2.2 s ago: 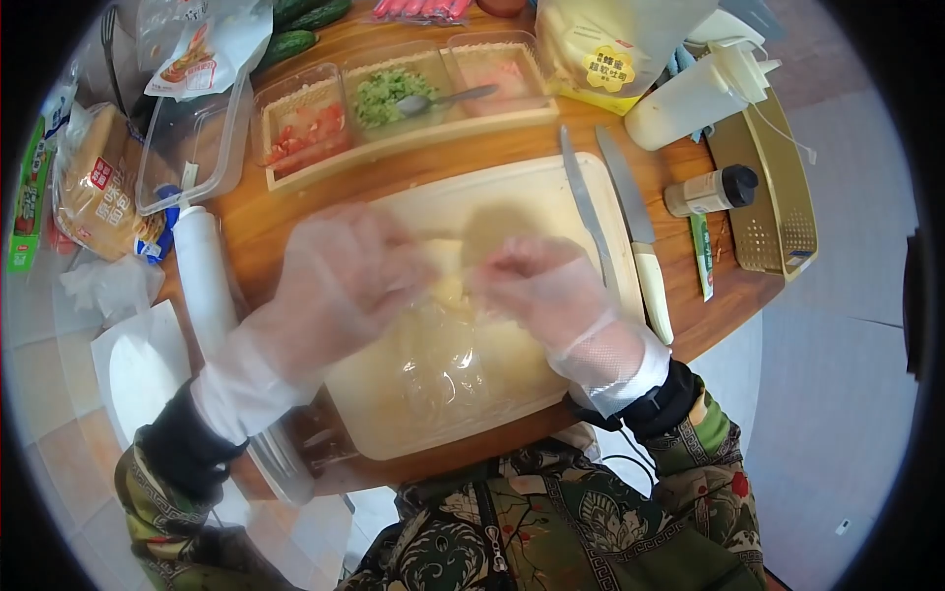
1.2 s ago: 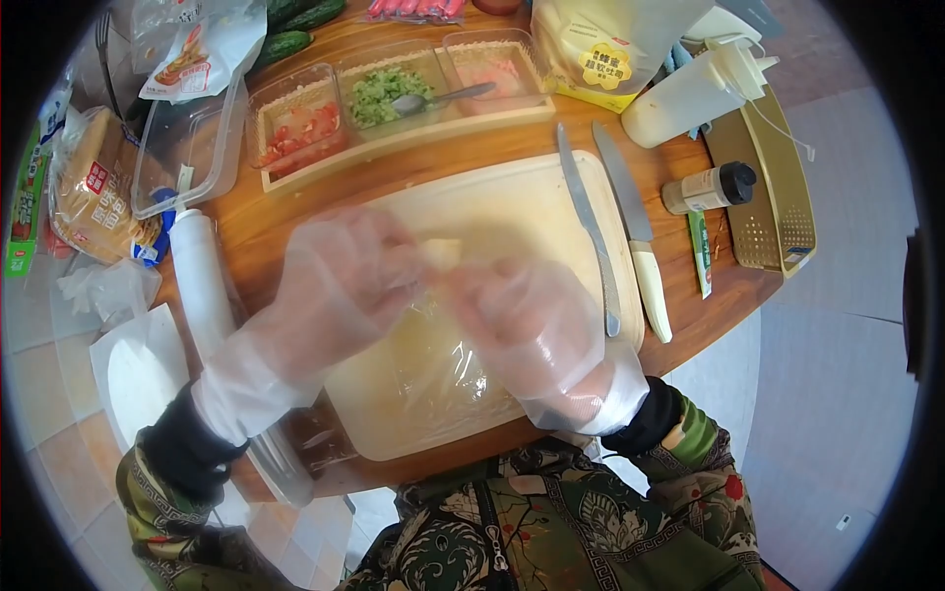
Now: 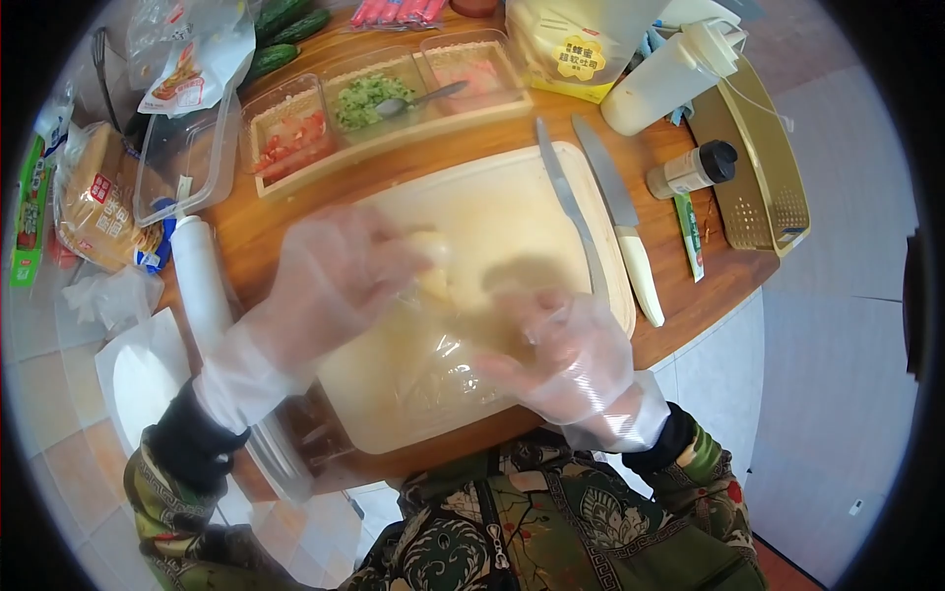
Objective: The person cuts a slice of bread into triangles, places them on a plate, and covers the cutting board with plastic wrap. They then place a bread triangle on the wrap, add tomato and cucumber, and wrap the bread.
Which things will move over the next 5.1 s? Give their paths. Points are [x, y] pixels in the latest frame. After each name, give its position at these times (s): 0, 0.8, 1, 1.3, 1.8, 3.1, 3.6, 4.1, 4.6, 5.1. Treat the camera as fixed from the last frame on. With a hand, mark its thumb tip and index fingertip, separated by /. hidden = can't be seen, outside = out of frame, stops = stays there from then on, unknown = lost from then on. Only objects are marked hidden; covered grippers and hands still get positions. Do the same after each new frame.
triangular bread sandwich: [428, 266] [427, 271] [426, 276] [419, 269] [406, 272] stops
clear plastic wrap sheet: [440, 355] [430, 364] [431, 358] [430, 356] [414, 357] [390, 339] [377, 327] [381, 329] [387, 332] [391, 335]
left hand: [405, 274]/[424, 265] [404, 279]/[410, 269] [398, 278]/[401, 270] [397, 279]/[401, 254] [346, 274]/[353, 260] [351, 244]/[358, 239] [335, 244]/[333, 236] [344, 257]/[340, 239] [347, 269]/[331, 255] [340, 255]/[329, 242]
right hand: [488, 348]/[502, 311] [477, 309]/[466, 278] [443, 256]/[440, 243] [440, 261]/[440, 254] [442, 279]/[420, 269] [449, 273]/[399, 250] [460, 280]/[402, 254] [457, 279]/[399, 253] stops

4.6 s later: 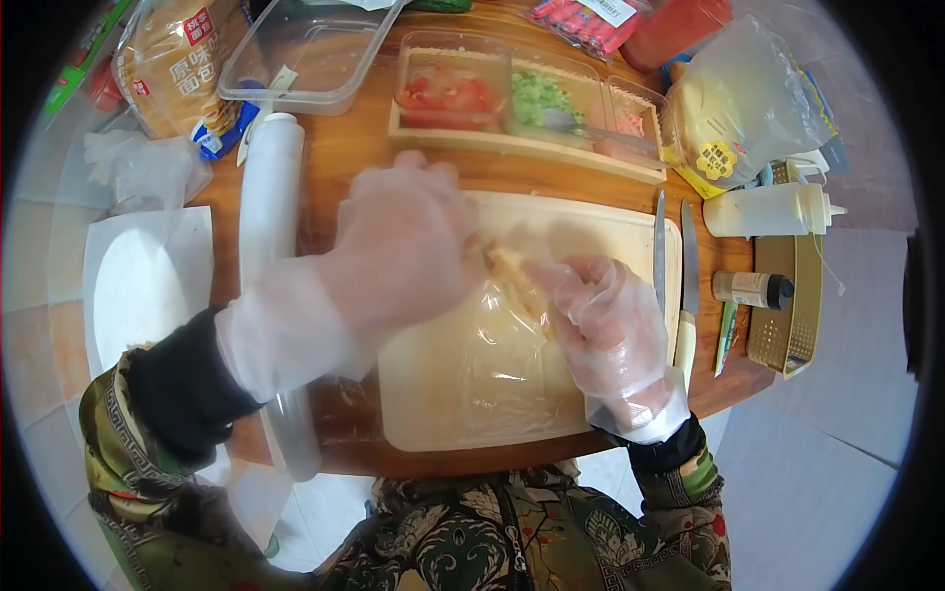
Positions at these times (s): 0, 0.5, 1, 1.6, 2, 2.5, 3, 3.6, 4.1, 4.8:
clear plastic wrap sheet: [481, 337] [483, 341] [481, 343] [505, 364] [506, 372] [507, 371] [504, 369] [501, 363] [504, 364] [509, 352]
left hand: [461, 257]/[449, 234] [458, 239]/[447, 220] [461, 223]/[452, 217] [437, 383]/[428, 370] [444, 411]/[435, 404] [443, 390]/[445, 386] [433, 387]/[429, 385] [429, 389]/[420, 385] [455, 387]/[456, 384] [439, 368]/[468, 366]
right hand: [562, 310]/[534, 269] [563, 305]/[535, 270] [564, 306]/[535, 269] [562, 305]/[536, 266] [564, 299]/[537, 271] [562, 306]/[536, 279] [569, 289]/[535, 267] [572, 311]/[541, 265] [570, 328]/[543, 262] [571, 322]/[540, 267]

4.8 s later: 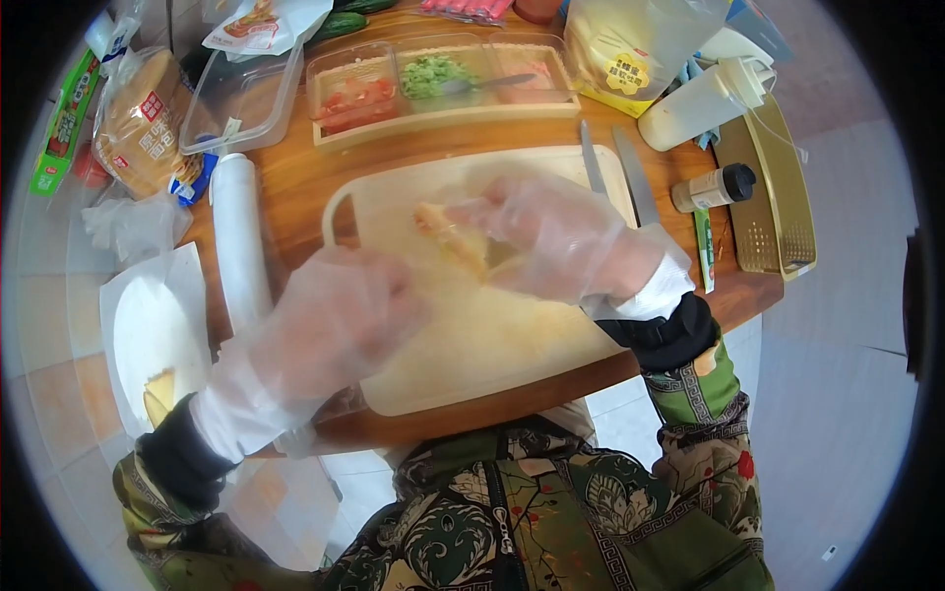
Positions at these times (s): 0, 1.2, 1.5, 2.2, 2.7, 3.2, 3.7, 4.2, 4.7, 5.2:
triangular bread sandwich: [456, 238] [465, 237] [465, 232] [476, 225] stops
clear plastic wrap sheet: [446, 295] [474, 295] [475, 295] [478, 290] [482, 282] [480, 281] [477, 286] [477, 281] [485, 277] [474, 286]
left hand: [387, 323]/[408, 315] [426, 306]/[434, 279] [438, 297]/[465, 250] [433, 291]/[466, 235] [426, 299]/[422, 292] [429, 299]/[416, 294] [435, 299]/[423, 297] [431, 306]/[422, 295] stops
right hand: [503, 257]/[458, 214] [496, 258]/[469, 227] [530, 243]/[495, 208] [528, 305]/[512, 289] [522, 277]/[520, 270] [503, 268]/[496, 257] [512, 280]/[505, 274] [507, 270]/[500, 263] [516, 254]/[501, 240] [517, 293]/[494, 276]

